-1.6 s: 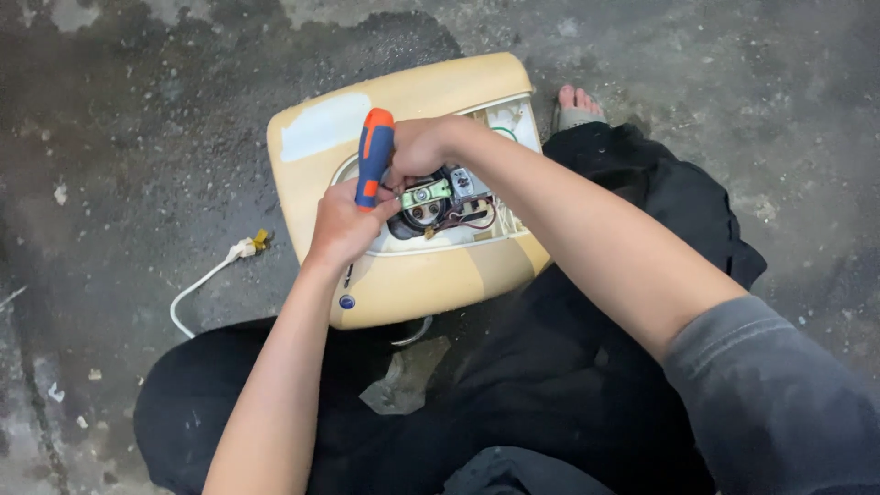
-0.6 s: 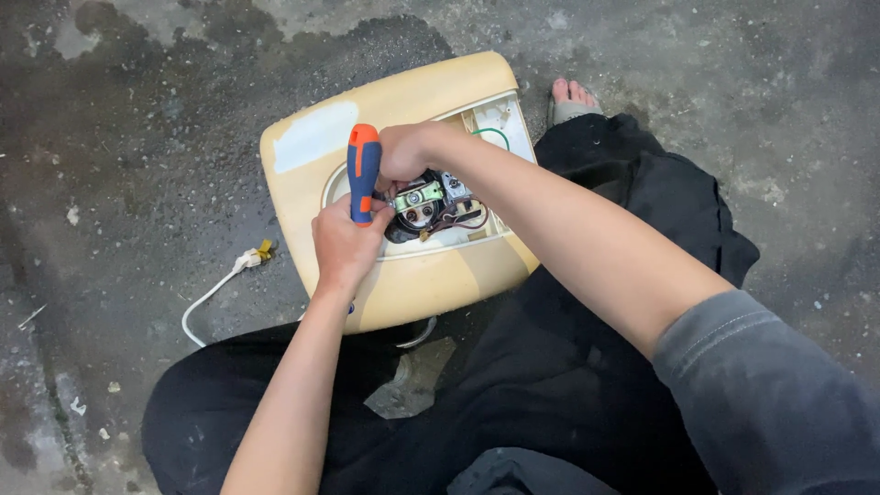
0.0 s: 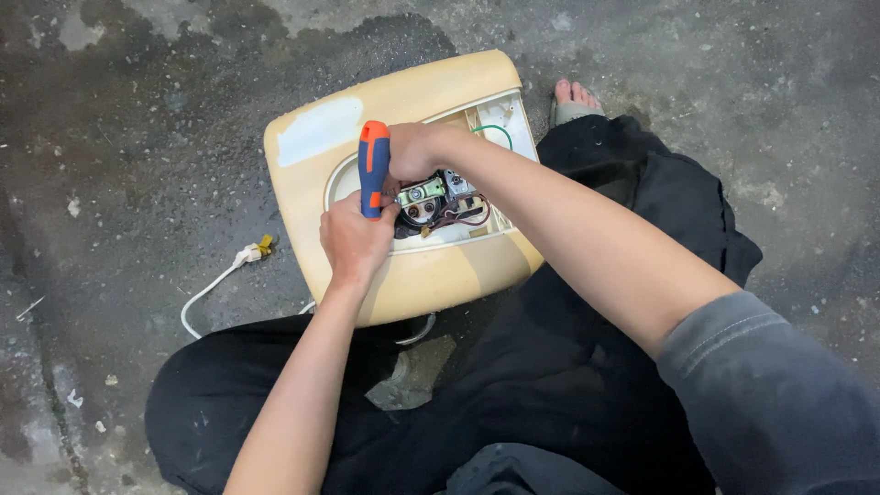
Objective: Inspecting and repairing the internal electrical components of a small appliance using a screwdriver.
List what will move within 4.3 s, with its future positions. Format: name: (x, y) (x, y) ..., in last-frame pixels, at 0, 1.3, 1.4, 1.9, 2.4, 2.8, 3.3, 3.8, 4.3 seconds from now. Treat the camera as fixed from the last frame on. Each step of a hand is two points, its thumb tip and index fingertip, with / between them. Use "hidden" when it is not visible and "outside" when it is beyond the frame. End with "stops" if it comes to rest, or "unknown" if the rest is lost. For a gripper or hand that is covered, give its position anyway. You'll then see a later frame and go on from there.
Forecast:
green and yellow ground wire: (484, 127) (485, 128) (484, 129) (482, 130) (482, 132) (480, 130) (440, 142) (431, 141) (427, 142)
left hand: (394, 208)/(389, 206) (398, 204)/(386, 221) (397, 205)/(386, 219) (396, 207)/(385, 209) (389, 203)/(383, 203) (395, 205)/(388, 202) (393, 200)/(390, 198) (385, 194)/(388, 196) (387, 190)/(391, 195)
right hand: (389, 179)/(388, 185) (385, 207)/(394, 176) (384, 206)/(393, 179) (380, 203)/(392, 188) (383, 201)/(396, 186) (404, 189)/(402, 160) (408, 208)/(402, 206) stops

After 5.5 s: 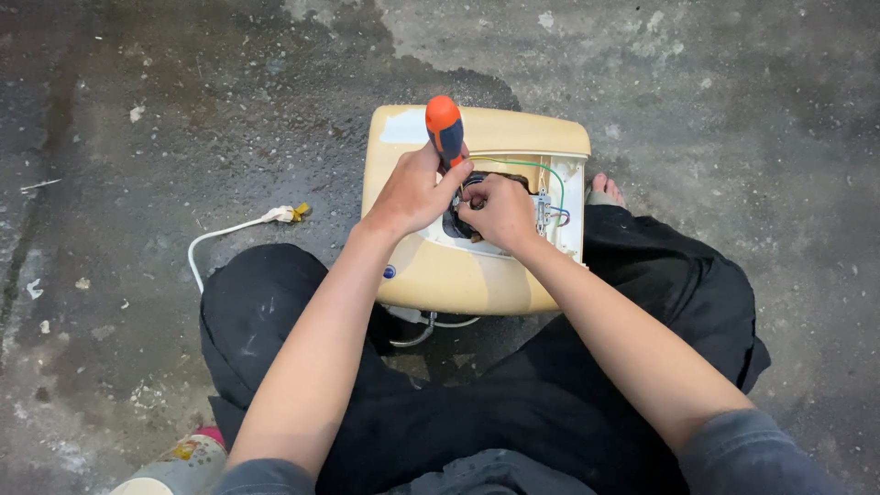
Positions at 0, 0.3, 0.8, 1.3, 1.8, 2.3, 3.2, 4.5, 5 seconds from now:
blue and orange screwdriver: (450, 147) (454, 169) (461, 159) (474, 172) (474, 174) (474, 172) (467, 161) (466, 169) (461, 167)
green and yellow ground wire: (512, 161) (511, 161) hidden hidden hidden (524, 168) (454, 170) hidden (504, 164)
left hand: (469, 165)/(461, 167) (481, 178)/(465, 185) (478, 169)/(458, 181) (488, 197)/(473, 186) (475, 201)/(497, 149) (441, 206)/(446, 203) stops
right hand: (459, 210)/(468, 209) (458, 201)/(470, 210) (485, 199)/(472, 182) (472, 153)/(459, 145) (485, 178)/(472, 143) (475, 171)/(495, 147) (456, 158)/(454, 116) (458, 168)/(448, 131) (472, 165)/(444, 129)

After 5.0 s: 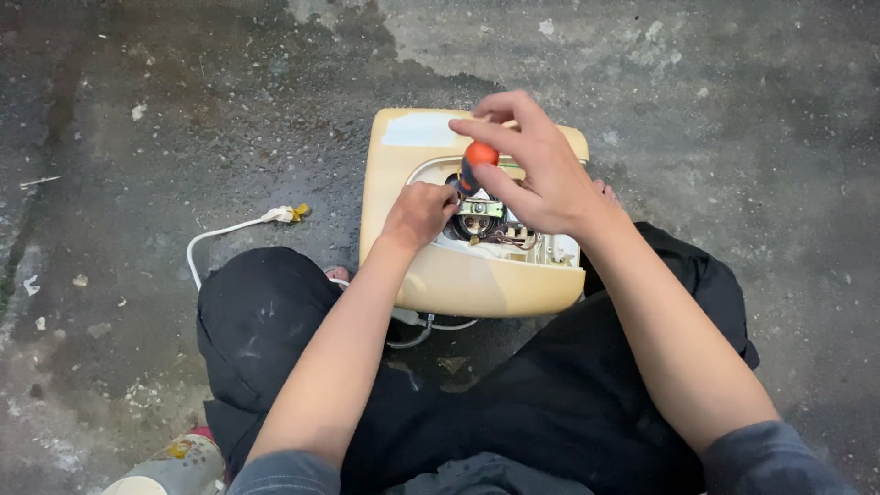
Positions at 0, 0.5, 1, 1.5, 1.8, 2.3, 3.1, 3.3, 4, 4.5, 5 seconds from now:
blue and orange screwdriver: (472, 170) (493, 165) (490, 179) (490, 168) (484, 163) (484, 174) (477, 173) (477, 165) (495, 167) (493, 174) (505, 171)
green and yellow ground wire: (509, 166) (555, 187) (554, 186) (553, 185) (552, 184) hidden hidden hidden hidden hidden (543, 182)
left hand: (451, 208)/(450, 208) (452, 217)/(453, 213) (449, 200)/(452, 204) (449, 213)/(451, 210) (449, 214)/(453, 208) (447, 205)/(448, 209) (441, 209)/(462, 157) (444, 207)/(456, 179) (455, 204)/(444, 193) stops
right hand: (482, 168)/(456, 132) (478, 158)/(473, 139) (511, 179)/(474, 169) (487, 170)/(475, 144) (467, 150)/(461, 134) (462, 176)/(493, 149) (461, 178)/(481, 151) (463, 166)/(463, 152) (482, 172)/(484, 151) (469, 186)/(493, 157) (507, 176)/(489, 160)

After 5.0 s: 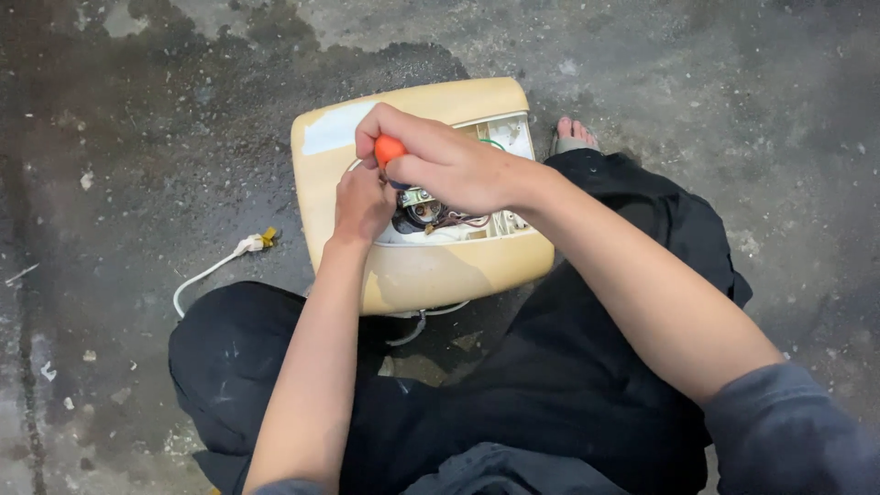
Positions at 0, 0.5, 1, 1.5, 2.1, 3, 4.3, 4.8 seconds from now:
blue and orange screwdriver: (392, 162) (391, 155) (378, 165) (382, 174) (385, 166) (383, 165) (363, 182) (369, 187)
green and yellow ground wire: (487, 142) (482, 143) (477, 145) (471, 146) (471, 147) (468, 151) hidden hidden
right hand: (395, 168)/(370, 156) (359, 154)/(377, 129) (363, 181)/(345, 150) (397, 182)/(355, 166) (350, 170)/(349, 164) (346, 175)/(339, 150) (359, 191)/(342, 137) (356, 202)/(345, 179)

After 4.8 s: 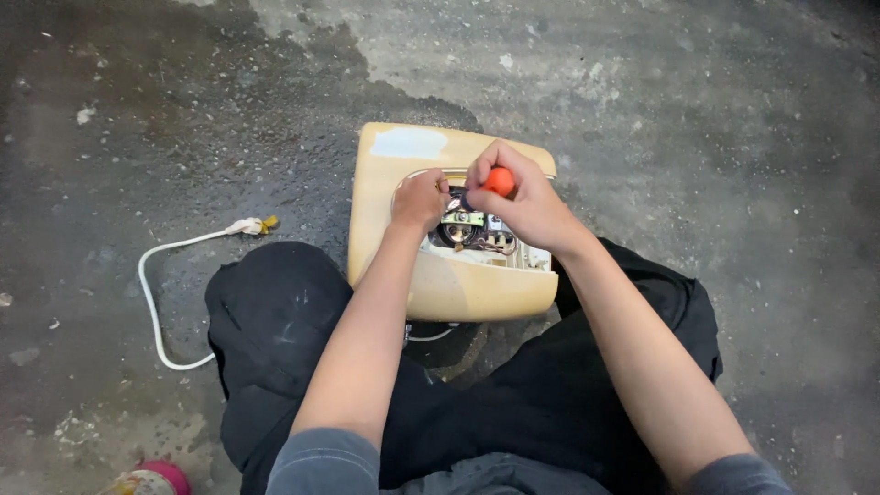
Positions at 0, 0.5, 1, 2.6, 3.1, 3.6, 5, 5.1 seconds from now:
blue and orange screwdriver: (488, 188) (483, 173) (484, 178) hidden (441, 378) (436, 315) (403, 294) (404, 294)
small dark screw: hidden hidden hidden (587, 435) (671, 435) (694, 243) (536, 238) (537, 238)
right hand: (471, 197)/(473, 176) (458, 172)/(494, 165) (465, 148)/(469, 165) (588, 440)/(590, 437) (674, 447)/(684, 441) (712, 260)/(719, 240) (543, 234)/(537, 234) (543, 236)/(539, 235)

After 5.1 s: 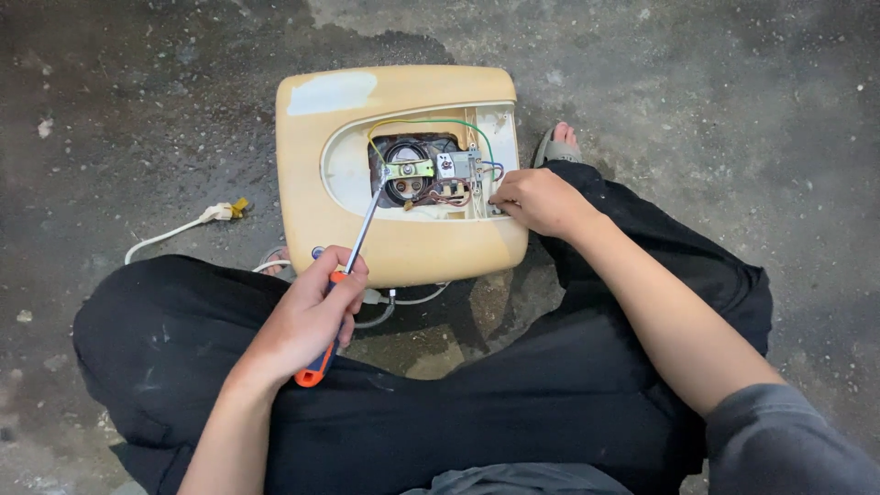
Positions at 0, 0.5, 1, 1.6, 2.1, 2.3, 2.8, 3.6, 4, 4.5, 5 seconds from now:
blue and orange screwdriver: (334, 305) (392, 223) (411, 195) (418, 195) (417, 195) (420, 194) (434, 190) (483, 169) (529, 145) (545, 160) (493, 171)
small dark screw: (496, 206) (482, 204) (480, 199) (479, 204) (479, 203) (478, 204) (479, 205) hidden hidden hidden hidden
left hand: (356, 270)/(369, 279) (428, 212)/(431, 218) (438, 194)/(431, 204) (448, 195)/(440, 203) (449, 199)/(444, 202) (449, 202)/(446, 200) (439, 200)/(440, 204) (481, 181)/(480, 176) (494, 158)/(499, 163) (495, 220)/(462, 206) (509, 199)/(482, 178)
right hand: (501, 203)/(499, 202) (492, 209)/(487, 202) (486, 207)/(482, 199) (486, 207)/(481, 200) (487, 207)/(480, 201) (487, 208)/(481, 203) (491, 208)/(483, 204) (508, 189)/(490, 179) (623, 168)/(580, 81) (513, 117)/(544, 141) (500, 187)/(485, 151)

